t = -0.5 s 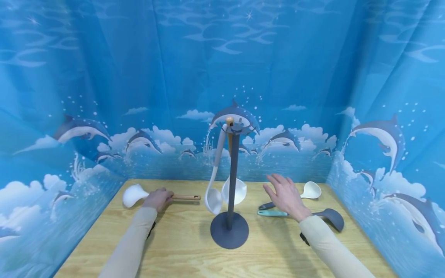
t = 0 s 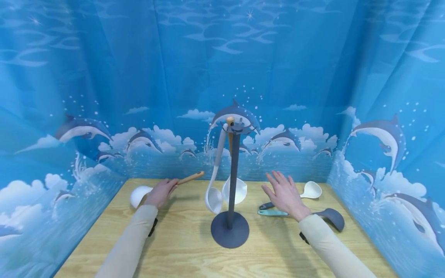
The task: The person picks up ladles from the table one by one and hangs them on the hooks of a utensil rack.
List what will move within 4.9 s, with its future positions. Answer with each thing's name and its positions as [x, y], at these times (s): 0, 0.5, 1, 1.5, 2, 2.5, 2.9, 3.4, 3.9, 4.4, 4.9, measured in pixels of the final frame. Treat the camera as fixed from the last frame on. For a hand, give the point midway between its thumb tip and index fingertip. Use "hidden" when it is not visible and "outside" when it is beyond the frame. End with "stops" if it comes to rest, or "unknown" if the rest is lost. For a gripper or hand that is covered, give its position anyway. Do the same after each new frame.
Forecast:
white ladle with wooden handle: [177, 183] [181, 177] [187, 172] [190, 164] [191, 160] [193, 159] [195, 158] [201, 158] [201, 158] [203, 157] [207, 157]
left hand: [177, 186] [182, 178] [189, 173] [192, 165] [193, 160] [195, 159] [198, 157] [203, 157] [204, 157] [206, 157] [209, 157]
right hand: [264, 180] [262, 176] [257, 167] [254, 156] [254, 142] [253, 129] [244, 132] stops

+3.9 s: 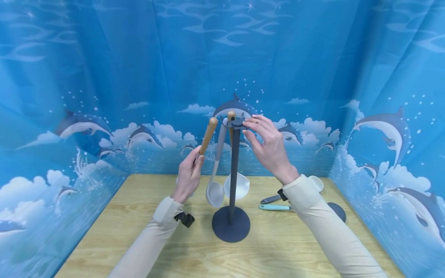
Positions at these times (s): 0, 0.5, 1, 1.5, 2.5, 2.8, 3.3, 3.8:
white ladle with wooden handle: [201, 154] [204, 153] [207, 153] [209, 154] [214, 159] stops
left hand: [204, 152] [207, 153] [209, 152] [211, 155] [217, 162] [218, 164] stops

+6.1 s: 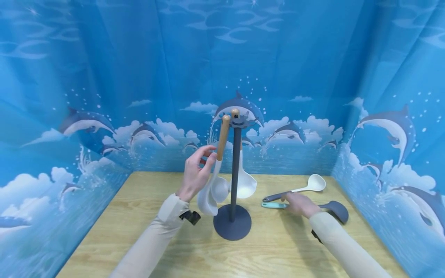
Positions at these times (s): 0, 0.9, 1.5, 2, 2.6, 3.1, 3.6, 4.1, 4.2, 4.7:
dark ladle with mint handle: [286, 206] [285, 206] [285, 195] [279, 180] [274, 161] [269, 147] [268, 142] [265, 140] stops
left hand: [216, 151] [217, 144] [218, 134] [222, 123] [230, 114] [237, 114] [240, 113] [244, 114] stops
right hand: [283, 206] [281, 207] [283, 196] [277, 179] [270, 158] [266, 140] [263, 132] [261, 129] stops

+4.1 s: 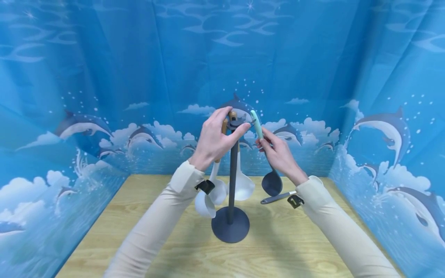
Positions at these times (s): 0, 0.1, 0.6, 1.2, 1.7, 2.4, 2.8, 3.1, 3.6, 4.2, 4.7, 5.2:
dark ladle with mint handle: [262, 142] [262, 142] [260, 141] [256, 140] [253, 141] [251, 150] stops
left hand: [241, 116] [241, 116] [240, 118] [240, 118] [240, 118] [240, 118] [240, 118] [239, 117] [234, 115] [228, 116] [224, 119] [222, 122]
right hand: [258, 131] [258, 131] [256, 131] [251, 130] [249, 133] [246, 137] [244, 138] [245, 140] [254, 151] [268, 167] [275, 181] [288, 188]

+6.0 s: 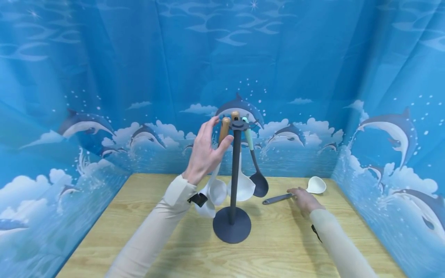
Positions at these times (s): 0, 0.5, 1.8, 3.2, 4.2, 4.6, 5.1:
white ladle with gray handle: [291, 195] [290, 198] [296, 193] [298, 176] [285, 167] [285, 164] [282, 160]
left hand: [225, 125] [223, 126] [221, 124] [225, 120] [233, 114] [236, 114] [241, 115]
right hand: [292, 197] [292, 198] [294, 193] [294, 175] [279, 163] [276, 160] [274, 155]

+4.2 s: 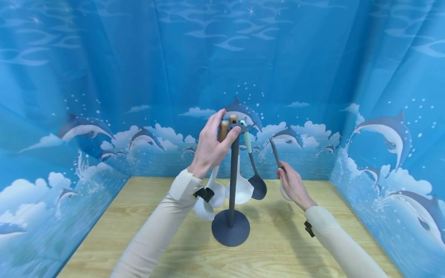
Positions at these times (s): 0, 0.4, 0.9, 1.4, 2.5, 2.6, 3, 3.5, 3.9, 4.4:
white ladle with gray handle: [280, 166] [278, 163] [274, 159] [270, 158] [266, 156] [266, 156] [264, 158] [263, 159] [261, 159] [259, 159]
left hand: [231, 117] [235, 117] [239, 118] stops
right hand: [277, 165] [274, 162] [272, 157] [266, 155] [263, 154] [263, 155] [260, 157] [259, 157] stops

